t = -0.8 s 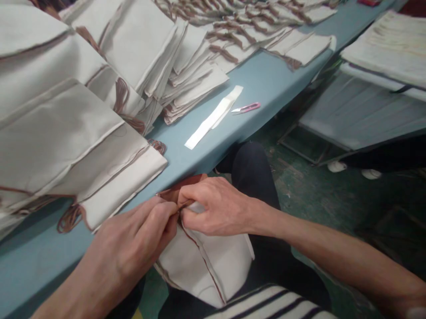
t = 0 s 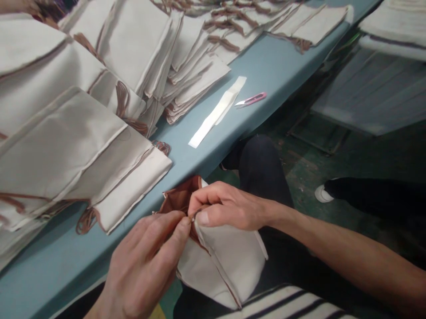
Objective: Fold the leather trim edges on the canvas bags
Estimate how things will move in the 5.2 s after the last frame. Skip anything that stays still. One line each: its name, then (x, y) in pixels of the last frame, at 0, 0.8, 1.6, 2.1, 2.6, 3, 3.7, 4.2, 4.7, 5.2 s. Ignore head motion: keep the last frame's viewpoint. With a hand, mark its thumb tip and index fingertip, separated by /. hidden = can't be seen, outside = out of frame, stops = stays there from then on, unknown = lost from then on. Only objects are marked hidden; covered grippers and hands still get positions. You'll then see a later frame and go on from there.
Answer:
white canvas bag with brown leather trim: (213, 250) (211, 260) (205, 259) (201, 272) (208, 243) (205, 244) (194, 252) (195, 261) (193, 266) (193, 261)
left hand: (169, 239)/(194, 222) (178, 230)/(180, 241) (174, 228)/(184, 238) (177, 233)/(160, 263) (135, 187)/(166, 213) (197, 210)/(193, 213) (199, 210)/(190, 215) (197, 214)/(186, 217) (188, 220)/(185, 225) (190, 214)/(188, 223)
right hand: (193, 226)/(195, 228) (199, 220)/(198, 235) (162, 229)/(212, 228) (162, 231)/(206, 238) (202, 174)/(224, 185) (203, 169)/(219, 179) (190, 208)/(201, 199) (197, 216)/(202, 219) (195, 220)/(205, 233) (198, 214)/(204, 223)

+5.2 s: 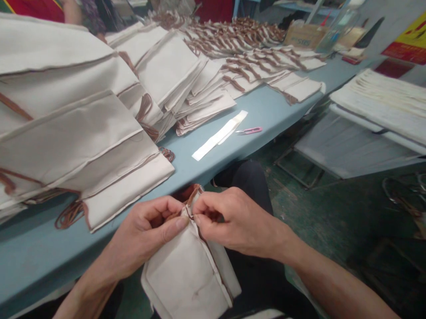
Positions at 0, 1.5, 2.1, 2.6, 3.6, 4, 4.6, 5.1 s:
white canvas bag with brown leather trim: (190, 261) (195, 261) (196, 263) (195, 263) (202, 256) (204, 256) (196, 256) (194, 251)
left hand: (195, 216)/(187, 226) (186, 219)/(187, 239) (188, 221)/(191, 238) (191, 215)/(183, 241) (189, 204)/(185, 227) (195, 205)/(194, 225) (202, 219)/(188, 228) (202, 210)/(186, 219)
right hand: (199, 218)/(204, 227) (202, 216)/(203, 228) (206, 218)/(210, 227) (202, 221)/(205, 228) (204, 199)/(209, 203) (205, 206)/(210, 213) (199, 206)/(202, 212) (201, 211)/(205, 213)

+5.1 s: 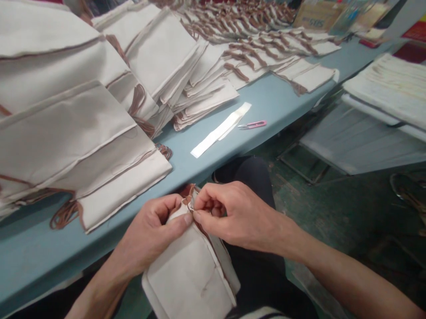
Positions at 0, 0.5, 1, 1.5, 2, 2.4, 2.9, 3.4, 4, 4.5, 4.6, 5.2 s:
white canvas bag with brown leather trim: (190, 261) (191, 262) (191, 261) (189, 263) (186, 265) (183, 267) (182, 268) (183, 269) (183, 269) (182, 270) (182, 271) (181, 278)
left hand: (199, 214)/(183, 223) (201, 224)/(189, 227) (200, 223)/(188, 228) (200, 227)/(184, 233) (194, 218)/(192, 228) (190, 220)/(190, 228) (187, 219)/(191, 224) (188, 221)/(193, 225) (190, 212)/(188, 234) (183, 206)/(178, 237) (185, 206)/(180, 235) (184, 219)/(180, 254)
right hand: (198, 215)/(203, 218) (196, 216)/(200, 224) (199, 219)/(201, 224) (200, 223)/(204, 228) (202, 223)/(205, 231) (195, 235)/(203, 241) (196, 239)/(198, 245) (200, 240)/(203, 248) (202, 241)/(205, 245) (203, 243)/(205, 247) (199, 242)/(202, 241) (193, 232)/(196, 241)

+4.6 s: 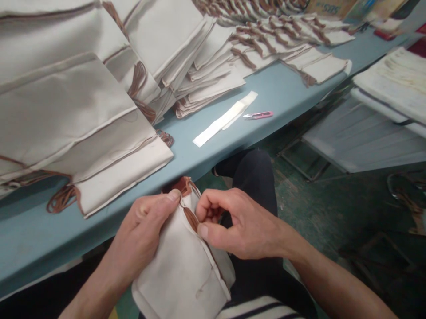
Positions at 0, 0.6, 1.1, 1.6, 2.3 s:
white canvas bag with brown leather trim: (183, 256) (183, 263) (183, 267) (187, 269) (187, 262)
left hand: (187, 192)/(181, 221) (186, 204)/(181, 240) (190, 219)/(180, 245) (193, 220)/(176, 250) (189, 207)/(174, 237)
right hand: (201, 228)/(204, 227) (195, 218)/(199, 227) (195, 220)/(199, 229) (194, 213)/(198, 222) (194, 203)/(198, 207)

